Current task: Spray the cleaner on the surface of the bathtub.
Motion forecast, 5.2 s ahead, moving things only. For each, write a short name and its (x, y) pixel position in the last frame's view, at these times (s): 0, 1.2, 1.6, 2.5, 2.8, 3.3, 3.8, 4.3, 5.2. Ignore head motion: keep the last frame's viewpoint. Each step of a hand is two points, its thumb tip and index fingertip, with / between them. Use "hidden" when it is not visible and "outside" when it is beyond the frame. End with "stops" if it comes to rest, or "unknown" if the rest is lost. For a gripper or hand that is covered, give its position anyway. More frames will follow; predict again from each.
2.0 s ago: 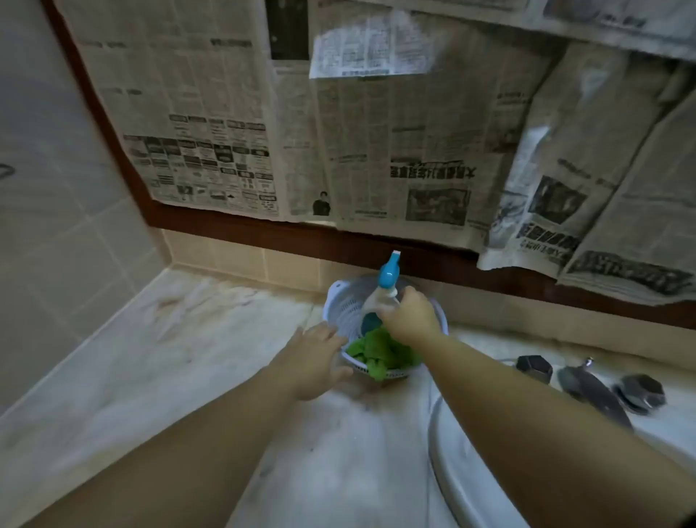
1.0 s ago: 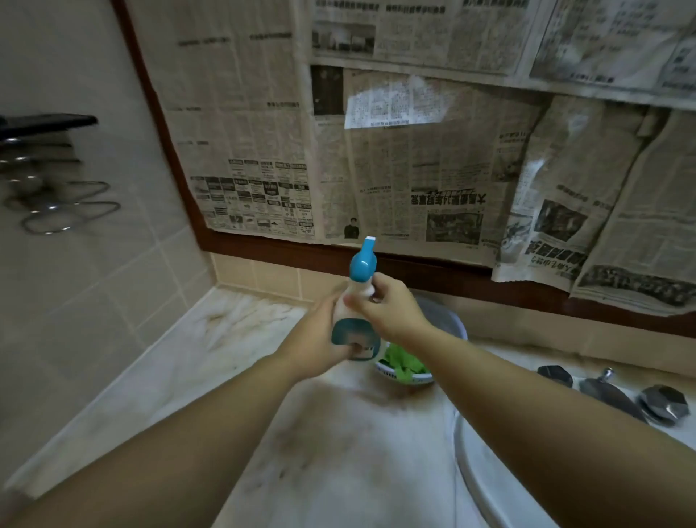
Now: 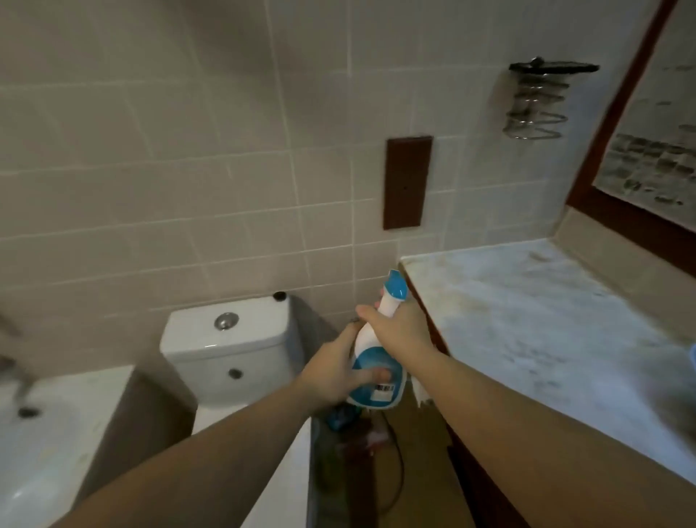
white and blue spray bottle: (382, 351) outside outside outside outside outside hidden hidden hidden
left hand: (391, 373)/(375, 330) outside outside outside outside outside unknown
right hand: (359, 308)/(378, 301) outside outside outside outside outside unknown

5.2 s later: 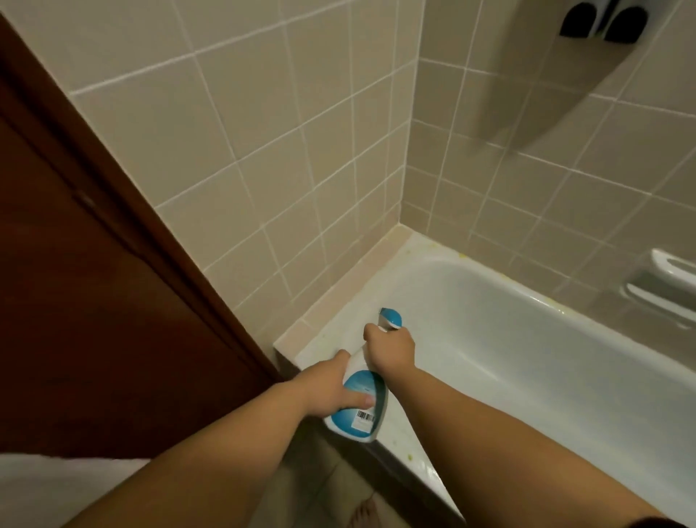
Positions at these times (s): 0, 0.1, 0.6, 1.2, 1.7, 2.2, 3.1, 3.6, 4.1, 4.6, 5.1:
white and blue spray bottle: (364, 382) (356, 405) (351, 486) outside outside outside outside outside outside (598, 464) (478, 407)
left hand: (374, 399)/(357, 371) (368, 426)/(352, 394) (358, 515)/(344, 473) outside outside outside outside outside outside (605, 484)/(593, 450) (484, 423)/(471, 397)
right hand: (370, 335)/(372, 342) (361, 355)/(363, 361) (357, 420)/(361, 426) (402, 498)/(406, 507) outside outside outside outside outside (621, 433)/(615, 438) (486, 375)/(483, 378)

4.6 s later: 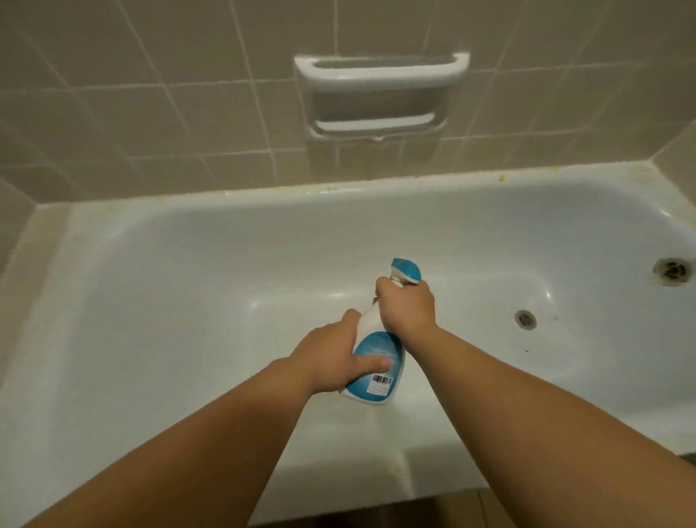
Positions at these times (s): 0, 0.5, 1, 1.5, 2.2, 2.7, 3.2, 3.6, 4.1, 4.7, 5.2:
white and blue spray bottle: (380, 340) (235, 391) (242, 514) outside (621, 487) outside outside outside outside outside outside
left hand: (391, 360)/(369, 329) (246, 410)/(225, 382) outside/(224, 502) outside/(346, 523) (665, 521)/(607, 463) outside outside outside outside outside outside
right hand: (380, 290)/(382, 297) (219, 343)/(225, 347) (215, 448)/(224, 450) (342, 463)/(348, 469) (628, 427)/(630, 433) outside outside outside outside outside outside

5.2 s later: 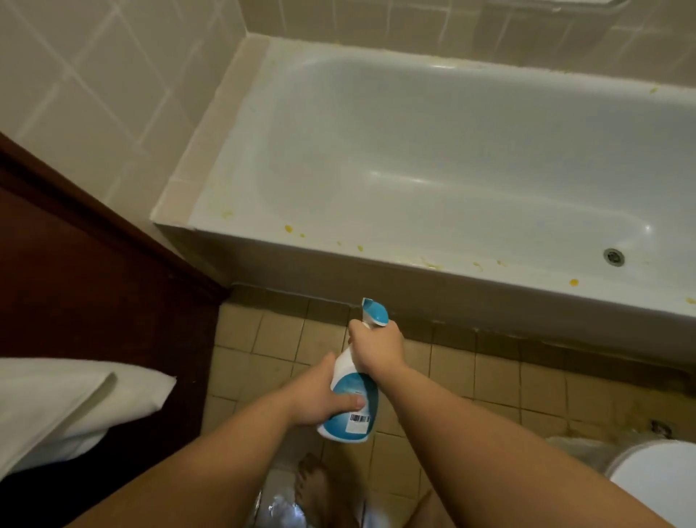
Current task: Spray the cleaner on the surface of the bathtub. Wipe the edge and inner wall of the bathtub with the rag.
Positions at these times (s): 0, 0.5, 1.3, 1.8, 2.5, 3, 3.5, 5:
white and blue spray bottle: (355, 379) (286, 367) (462, 377) outside hidden hidden hidden hidden
left hand: (366, 400)/(354, 363) (285, 390)/(273, 359) (502, 456)/(468, 378) outside unknown
right hand: (353, 329)/(356, 332) (261, 321)/(268, 325) (500, 338)/(496, 341) unknown

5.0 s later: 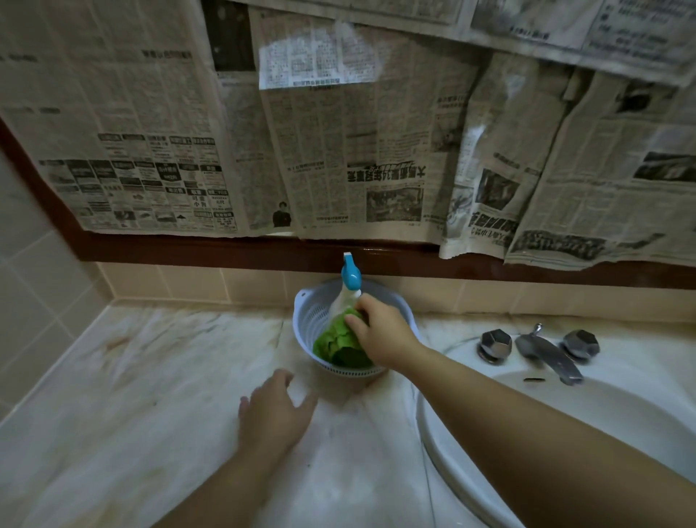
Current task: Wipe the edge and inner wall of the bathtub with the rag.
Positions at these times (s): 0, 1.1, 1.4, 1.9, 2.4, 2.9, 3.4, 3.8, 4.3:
green rag: (340, 341) (261, 344) (236, 355) outside (274, 444) (156, 397) (134, 424) (198, 515) (210, 513)
left hand: (317, 388)/(293, 374) (217, 240)/(206, 248) (130, 213)/(124, 227) (162, 314)/(138, 310) (94, 462)/(78, 468) (5, 313)/outside (44, 454)/(31, 452) outside (145, 479)/(133, 460)
right hand: (347, 315)/(352, 318) (250, 247)/(269, 257) (242, 246)/(233, 222) (248, 309)/(237, 305) (211, 292)/(212, 301) (225, 226)/(203, 232) (233, 336)/(213, 341) (310, 483)/(289, 482) (243, 437)/(240, 400)

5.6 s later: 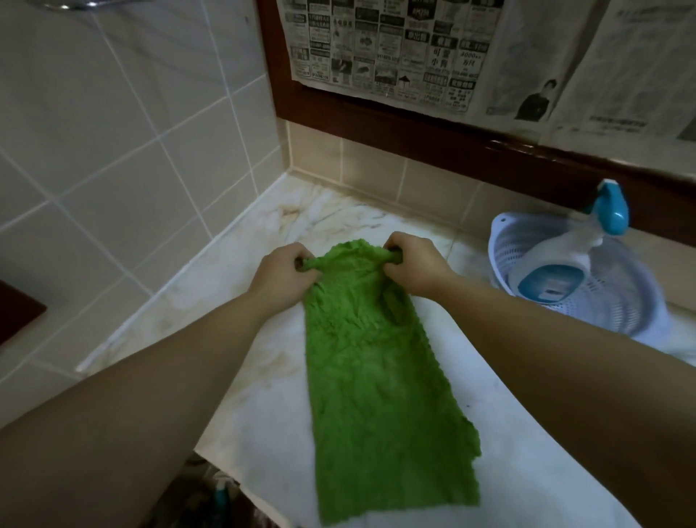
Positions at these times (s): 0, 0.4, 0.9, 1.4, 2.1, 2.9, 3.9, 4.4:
green rag: (381, 386) (390, 424) (402, 450) (393, 446) (393, 438) (394, 491) (470, 480) (449, 485)
left hand: (320, 271)/(312, 266) (333, 411)/(326, 405) (366, 514)/(347, 513) (354, 460)/(345, 452) (332, 398)/(325, 391) (369, 492)/(345, 460) (493, 480)/(456, 430) (403, 460)/(417, 446)
right hand: (391, 264)/(386, 254) (437, 387)/(429, 372) (468, 508)/(452, 480) (441, 469)/(464, 484) (437, 383)/(436, 372) outside/(424, 448) outside/(517, 422) (463, 501)/(450, 424)

